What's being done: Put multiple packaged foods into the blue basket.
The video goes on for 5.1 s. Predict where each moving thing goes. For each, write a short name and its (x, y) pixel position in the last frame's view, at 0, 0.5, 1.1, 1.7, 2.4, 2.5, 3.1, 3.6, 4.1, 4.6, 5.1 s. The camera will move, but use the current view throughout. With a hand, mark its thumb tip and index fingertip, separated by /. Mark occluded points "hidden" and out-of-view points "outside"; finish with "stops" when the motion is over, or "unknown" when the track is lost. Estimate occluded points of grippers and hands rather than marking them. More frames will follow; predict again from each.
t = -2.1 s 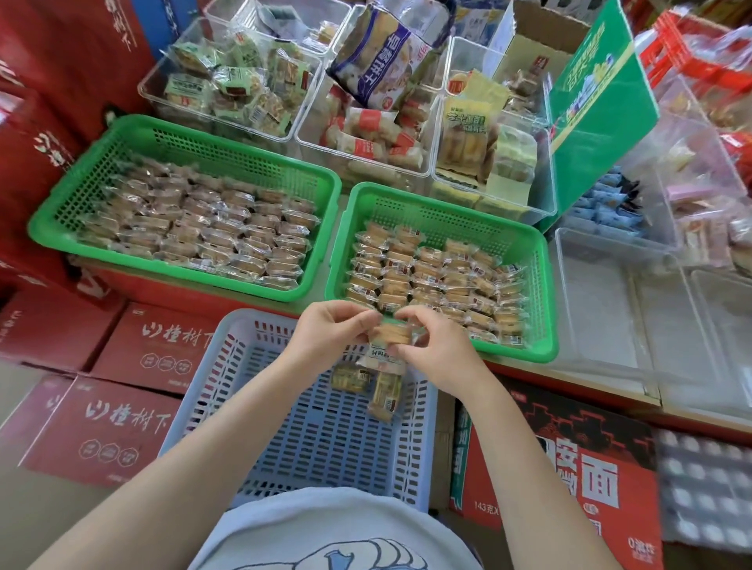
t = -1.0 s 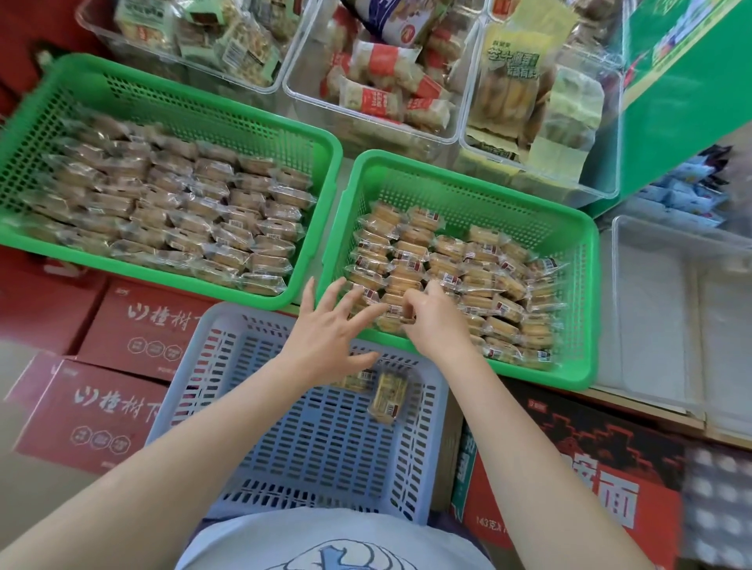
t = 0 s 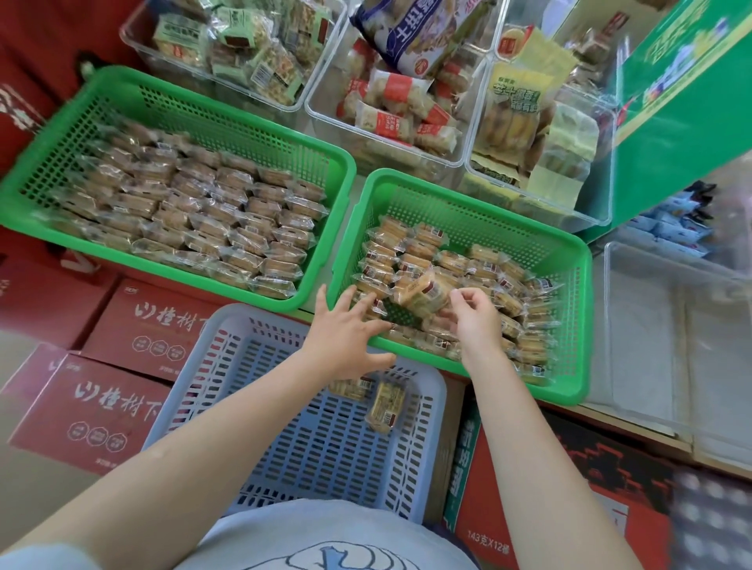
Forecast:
clear-wrapped biscuit packet: (424, 294) (405, 339) (406, 414) (389, 403) (361, 442) (365, 447) (380, 405) (415, 301) (401, 315) stops
left hand: (399, 351)/(390, 319) (416, 347)/(411, 328) (406, 380)/(397, 386) (399, 433)/(392, 388) (377, 417)/(380, 402) (373, 409)/(370, 417) (367, 339)/(389, 363) (390, 334)/(383, 299) (401, 330)/(397, 301) stops
right hand: (454, 293)/(447, 300) (432, 321)/(429, 322) (426, 373)/(435, 385) (404, 397)/(419, 369) (399, 388)/(397, 400) (398, 391)/(394, 400) (375, 404)/(391, 368) (426, 313)/(432, 300) (406, 313)/(409, 313) (416, 296)/(429, 289) (429, 287)/(426, 294)

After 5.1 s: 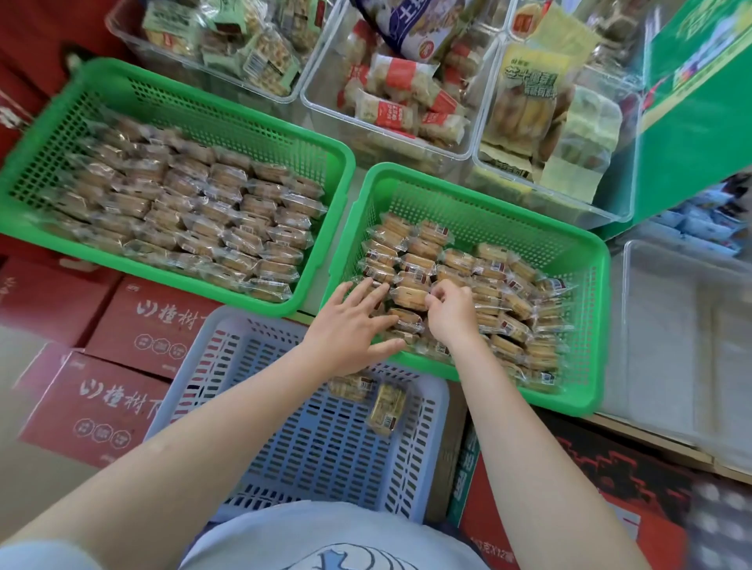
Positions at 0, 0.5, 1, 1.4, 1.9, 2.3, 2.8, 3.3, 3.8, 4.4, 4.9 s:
clear-wrapped biscuit packet: (411, 299) (416, 312) (383, 424) (378, 467) (365, 416) (368, 406) (384, 389) (400, 351) (456, 286) (414, 296) (410, 304)
left hand: (406, 338)/(399, 310) (417, 341)/(400, 281) (405, 454)/(396, 413) (364, 435)/(373, 436) (337, 420)/(333, 360) (353, 437)/(357, 399) (374, 409)/(381, 379) (399, 310)/(407, 317) (423, 314)/(417, 274) (422, 319)/(416, 261) (419, 312)/(414, 269)
right hand: (431, 290)/(429, 297) (459, 313)/(447, 324) (417, 402)/(413, 412) (402, 432)/(402, 443) (378, 437)/(375, 414) (389, 410)/(387, 422) (413, 378)/(409, 385) (400, 345)/(408, 329) (465, 288)/(474, 284) (422, 298)/(419, 284) (424, 276)/(434, 272)

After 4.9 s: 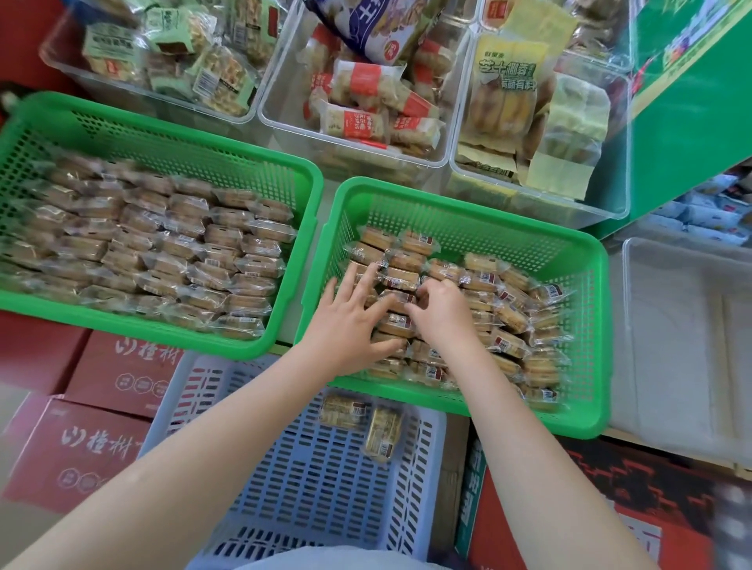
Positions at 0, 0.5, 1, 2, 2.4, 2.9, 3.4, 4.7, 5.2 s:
clear-wrapped biscuit packet: (398, 301) (398, 301) (400, 293) (378, 426) (373, 472) (369, 410) (386, 460) (402, 280) (382, 301)
left hand: (403, 339)/(396, 290) (392, 353)/(389, 313) (390, 353)/(387, 313) (375, 398)/(379, 403) (349, 455)/(365, 450) (332, 480)/(318, 409) (377, 539)/(371, 435) (399, 285)/(392, 259) (372, 299)/(374, 275)
right hand: (408, 296)/(419, 290) (401, 309)/(412, 313) (420, 281)/(419, 287) (392, 394)/(394, 395) (392, 452)/(398, 482) (402, 483)/(400, 451) (428, 459)/(421, 466) (458, 279)/(447, 280) (424, 296)/(402, 292)

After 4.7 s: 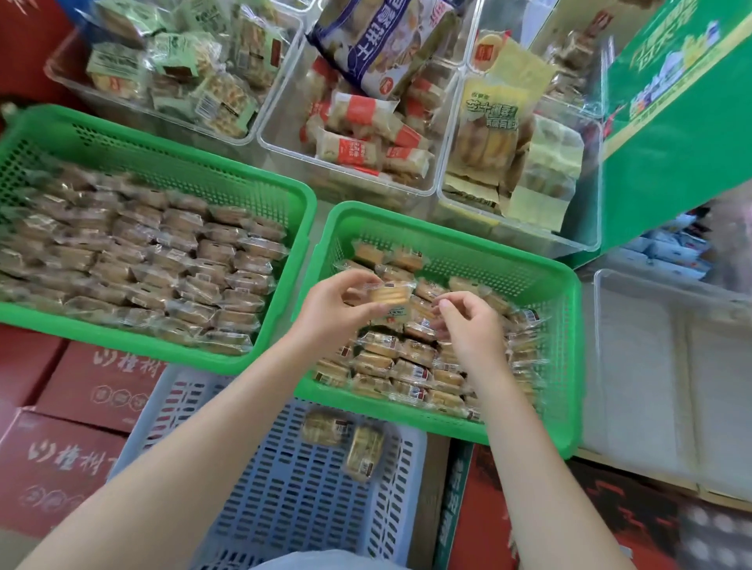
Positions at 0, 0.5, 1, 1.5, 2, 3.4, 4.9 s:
clear-wrapped biscuit packet: (389, 301) (368, 322) (376, 315) (396, 322) (392, 326) (385, 327) (385, 327)
clear-wrapped biscuit packet: (391, 301) (391, 301) (391, 301) (391, 301) (391, 301) (397, 285) (365, 489)
left hand: (386, 306)/(381, 281) (360, 318)/(363, 295) (369, 324)/(373, 296) (386, 328)/(396, 302) (379, 337)/(382, 316) (388, 352)/(388, 320) (350, 501)/(351, 476)
right hand: (442, 302)/(432, 303) (409, 317)/(388, 312) (415, 324)/(398, 292) (409, 344)/(400, 294) (411, 346)/(399, 295) (422, 270)/(415, 274) (375, 459)/(373, 491)

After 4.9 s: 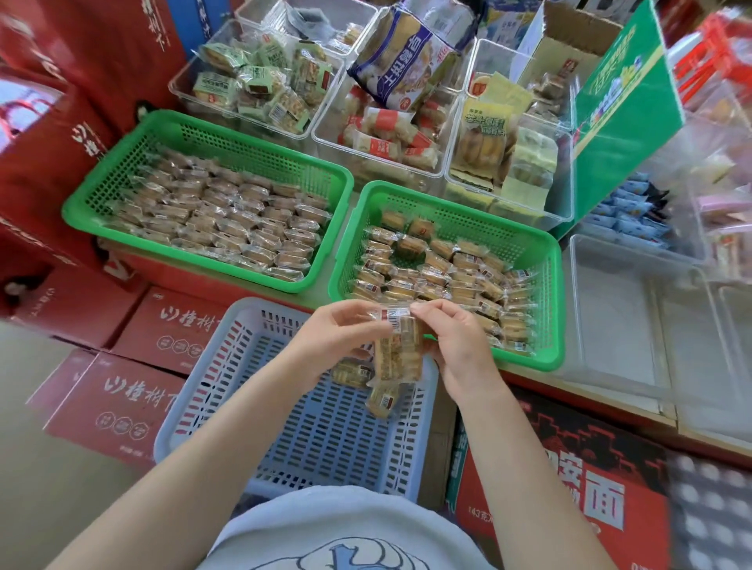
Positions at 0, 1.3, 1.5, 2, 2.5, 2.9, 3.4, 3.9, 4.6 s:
clear-wrapped biscuit packet: (397, 344) (368, 343) (380, 320) (418, 247) (404, 267) (406, 274) stops
clear-wrapped biscuit packet: (411, 247) (411, 247) (411, 247) (411, 247) (411, 247) (410, 241) (430, 236) (395, 286) (383, 334)
left hand: (391, 326)/(390, 319) (361, 304)/(364, 305) (377, 281)/(379, 284) (384, 267)/(380, 238) (401, 264)/(402, 239) (400, 266)/(402, 242) (387, 222)/(389, 221) (400, 273)/(389, 267) (384, 324)/(381, 307)
right hand: (407, 305)/(407, 317) (389, 299)/(385, 305) (375, 303)/(384, 287) (427, 252)/(431, 242) (413, 254)/(415, 252) (416, 240)/(422, 231) (444, 228)/(446, 223) (408, 264)/(403, 260) (404, 304)/(402, 315)

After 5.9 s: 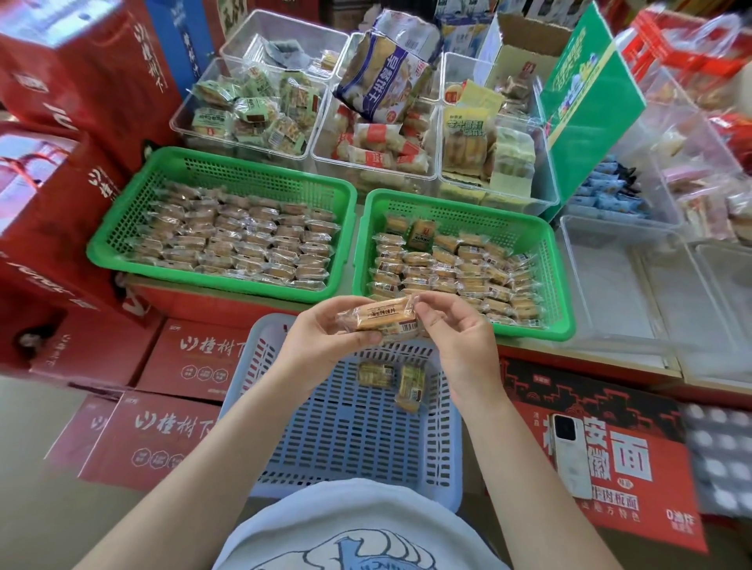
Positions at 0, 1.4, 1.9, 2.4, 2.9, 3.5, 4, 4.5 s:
clear-wrapped biscuit packet: (383, 316) (403, 328) (408, 284) (431, 234) (417, 256) (414, 267) stops
clear-wrapped biscuit packet: (422, 234) (422, 234) (422, 234) (422, 234) (422, 234) (418, 237) (433, 234) (406, 291)
left hand: (381, 342)/(375, 306) (425, 371)/(419, 301) (411, 262)/(406, 279) (407, 240)/(402, 219) (411, 252)/(410, 233) (413, 251)/(412, 229) (405, 239)/(400, 219) (416, 266)/(407, 263)
right hand: (419, 304)/(413, 297) (441, 300)/(440, 315) (430, 270)/(425, 273) (441, 227)/(446, 217) (422, 226)/(421, 229) (431, 232)/(426, 219) (442, 216)/(446, 213) (424, 265)/(422, 263)

